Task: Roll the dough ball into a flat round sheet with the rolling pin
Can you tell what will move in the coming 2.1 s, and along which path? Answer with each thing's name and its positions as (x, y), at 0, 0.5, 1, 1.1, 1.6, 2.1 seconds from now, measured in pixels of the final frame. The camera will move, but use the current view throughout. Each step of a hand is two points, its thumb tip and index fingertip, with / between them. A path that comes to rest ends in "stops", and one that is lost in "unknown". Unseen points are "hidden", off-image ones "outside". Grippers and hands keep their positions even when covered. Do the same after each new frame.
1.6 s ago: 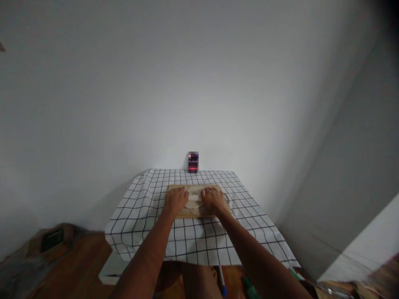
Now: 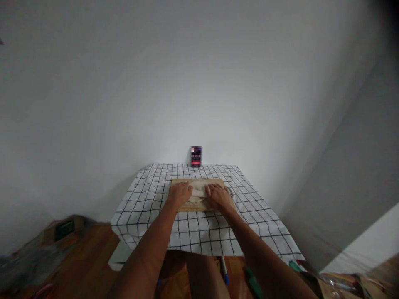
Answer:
left hand: (189, 186)/(189, 186) (189, 185)/(188, 185) (191, 186)/(190, 186) (191, 186)/(190, 185) (192, 175)/(188, 178) (189, 178)/(187, 181)
right hand: (206, 187)/(207, 190) (201, 185)/(205, 181) (208, 185)/(207, 189) (208, 184)/(207, 188) (205, 179)/(204, 180) (200, 183)/(202, 179)

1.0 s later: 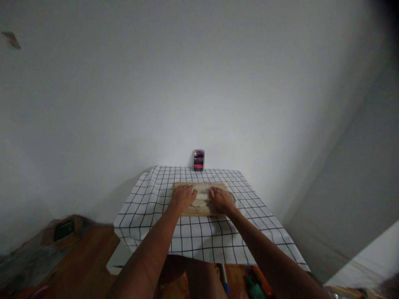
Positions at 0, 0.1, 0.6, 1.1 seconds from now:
left hand: (194, 191)/(193, 190) (195, 190)/(193, 189) (195, 179)/(191, 182) (192, 182)/(190, 185)
right hand: (211, 190)/(210, 194) (211, 189)/(210, 193) (208, 183)/(207, 185) (203, 187)/(204, 184)

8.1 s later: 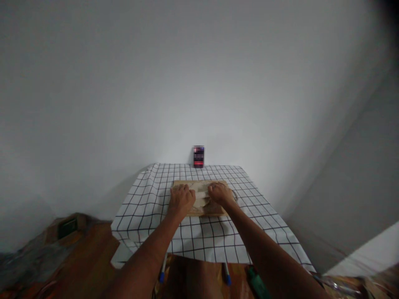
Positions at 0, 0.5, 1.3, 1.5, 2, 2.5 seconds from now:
left hand: (192, 190)/(190, 189) (191, 188)/(191, 189) (192, 191)/(192, 189) (193, 194)/(192, 190) (189, 185)/(188, 180) (190, 190)/(188, 184)

